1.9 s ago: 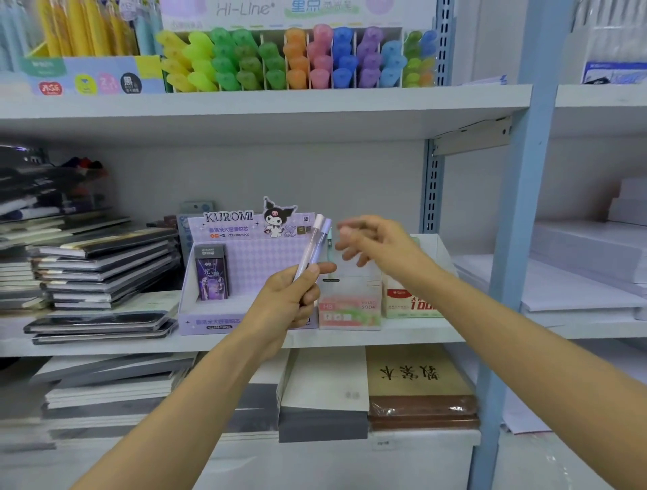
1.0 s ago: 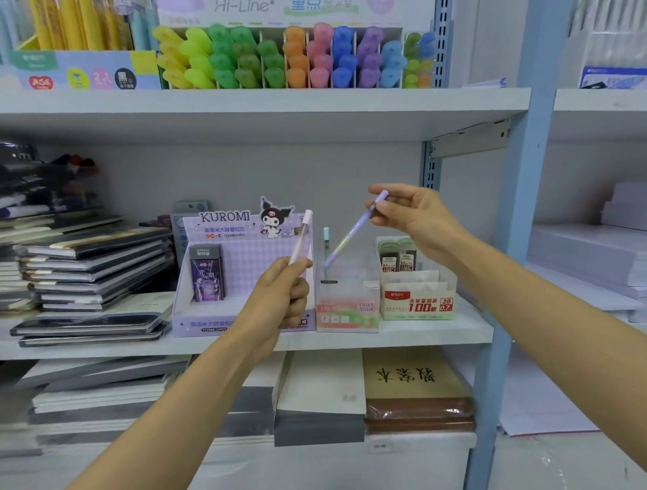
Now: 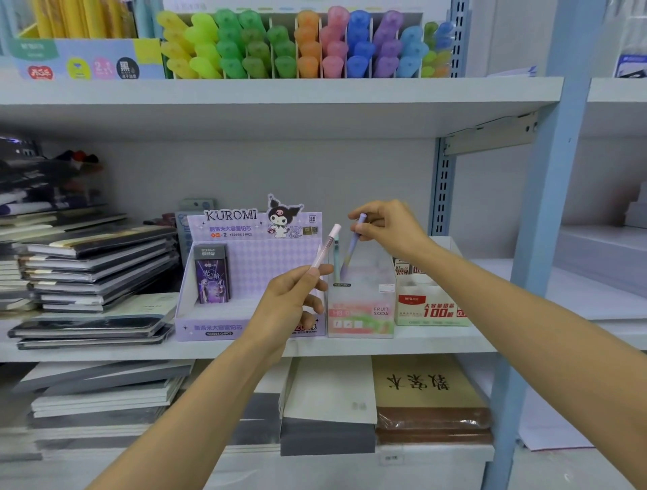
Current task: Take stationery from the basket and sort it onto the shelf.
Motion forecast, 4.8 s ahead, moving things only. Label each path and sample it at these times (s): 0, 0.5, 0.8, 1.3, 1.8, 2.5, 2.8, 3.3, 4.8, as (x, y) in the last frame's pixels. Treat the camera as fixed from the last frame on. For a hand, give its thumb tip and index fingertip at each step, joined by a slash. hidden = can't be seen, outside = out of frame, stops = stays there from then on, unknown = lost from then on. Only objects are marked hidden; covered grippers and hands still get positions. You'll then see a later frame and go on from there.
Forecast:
purple gradient pen: (353, 245) (349, 247) (345, 247) (339, 256) hidden hidden hidden hidden hidden
pink gradient pen: (323, 252) (323, 253) (323, 253) (321, 252) (323, 250) (347, 242) (368, 224) (351, 249) (346, 267)
left hand: (314, 270)/(333, 270) (315, 271)/(333, 271) (314, 271)/(333, 269) (313, 269)/(333, 270) (313, 268)/(334, 268) (336, 269)/(338, 263) (332, 280)/(331, 258) (330, 308)/(339, 272) outside
right hand: (357, 225)/(352, 217) (352, 228)/(345, 224) (350, 229)/(350, 218) (344, 222)/(339, 219) (347, 205)/(342, 210) (360, 218)/(353, 210) (391, 199)/(385, 185) (358, 225)/(350, 219) (335, 457)/(334, 475)

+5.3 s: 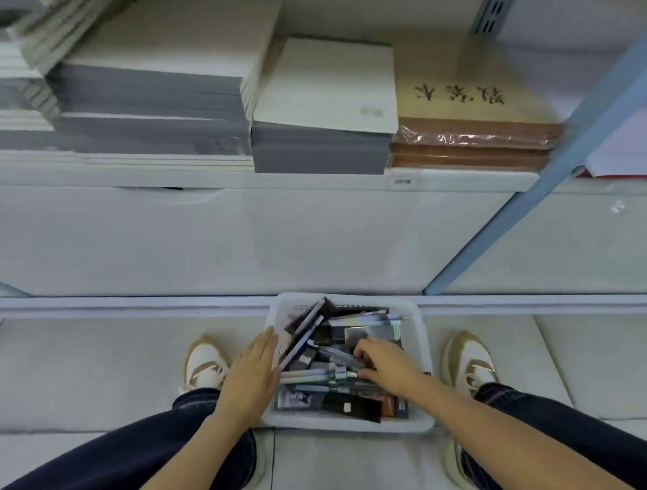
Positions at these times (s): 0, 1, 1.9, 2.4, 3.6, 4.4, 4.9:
blue gradient pen: hidden hidden hidden (355, 260) hidden outside outside
purple gradient pen: hidden (340, 361) (346, 331) (315, 248) hidden hidden hidden
green-capped pencil lead case: (342, 357) (307, 337) (321, 323) (292, 251) hidden hidden hidden
left hand: (282, 359)/(277, 325) (314, 348)/(310, 358) (326, 329)/(328, 330) (300, 252)/(311, 259) unknown
right hand: (354, 368)/(354, 352) (357, 372)/(360, 367) (346, 337)/(367, 347) (371, 263)/(353, 262) unknown

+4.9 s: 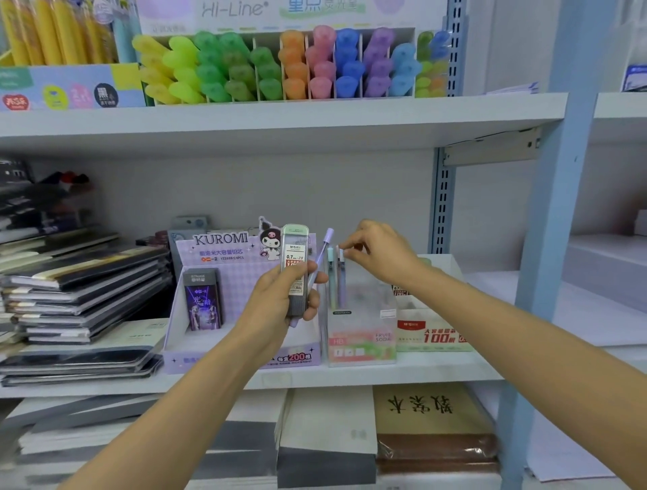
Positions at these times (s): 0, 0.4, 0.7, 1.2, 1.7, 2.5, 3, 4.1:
blue gradient pen: (343, 276) (341, 271) (340, 268) (338, 262) stops
purple gradient pen: (317, 265) (345, 256) (367, 249) (408, 235) (392, 250) (370, 271) (370, 274) (356, 259)
green-capped pencil lead case: (294, 267) (325, 265) (379, 232) (430, 264) (420, 281) (432, 292) hidden hidden
green-capped pencil lead case: hidden (311, 258) (337, 260) (392, 260) (386, 261) (440, 253) (421, 278) hidden
left hand: (307, 264)/(316, 271) (333, 268)/(339, 274) (336, 254)/(356, 260) (395, 260)/(404, 252) (388, 263)/(391, 252) (374, 271)/(380, 256) (371, 276)/(365, 268) (331, 345)/(342, 301)
right hand: (344, 247)/(341, 246) (327, 239)/(330, 245) (392, 201)/(384, 207) (437, 243)/(433, 241) (417, 264)/(414, 257) (439, 230)/(432, 222) (422, 261)/(418, 254) (361, 227)/(361, 226)

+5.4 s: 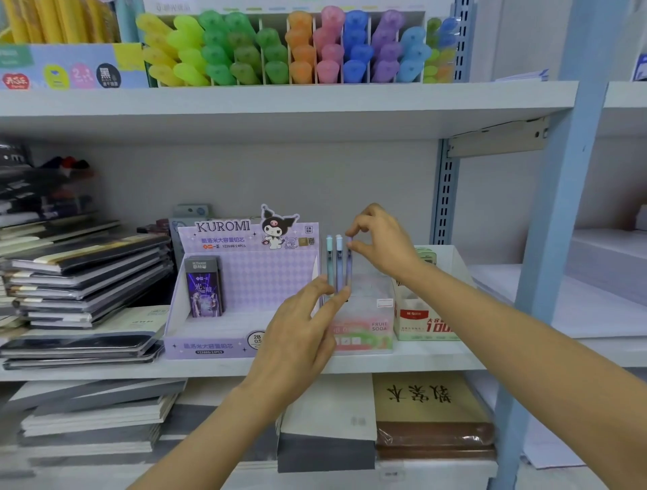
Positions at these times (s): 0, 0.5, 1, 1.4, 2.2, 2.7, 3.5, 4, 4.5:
left hand: (322, 329)/(342, 293) (320, 446)/(331, 425) outside outside outside outside outside outside outside
right hand: (347, 241)/(348, 233) (344, 386)/(344, 414) outside outside outside outside outside outside outside

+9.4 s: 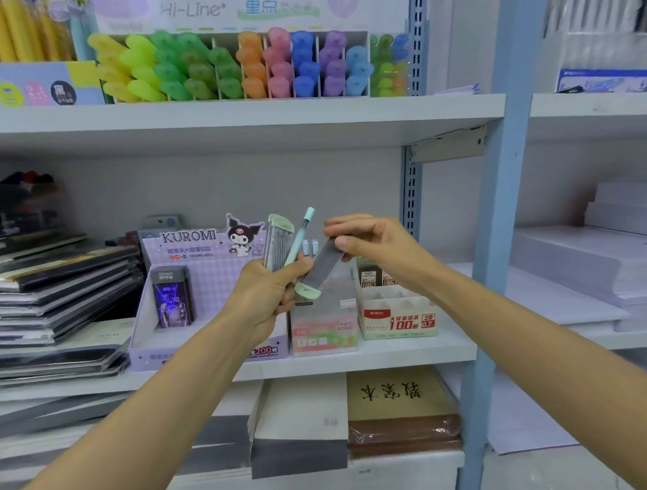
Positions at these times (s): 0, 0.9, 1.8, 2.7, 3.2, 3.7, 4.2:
mint green gradient pen: (297, 242) (333, 234) (331, 247) (343, 223) (327, 259) stops
green-capped pencil lead case: (321, 267) (367, 260) (406, 257) (403, 273) stops
bunch of pencil lead cases: (278, 245) (314, 235) (299, 243) (265, 268) (271, 277) stops
left hand: (311, 260)/(306, 268) (343, 243)/(341, 258) (327, 254)/(325, 255) (267, 253)/(292, 260) (274, 261)/(290, 265) (276, 262)/(292, 268) (275, 264)/(292, 270)
right hand: (337, 245)/(326, 232) (363, 242)/(353, 209) (407, 237)/(403, 232) (364, 200)/(358, 190) (333, 236)/(327, 233) (334, 232)/(327, 233) (332, 234)/(325, 225)

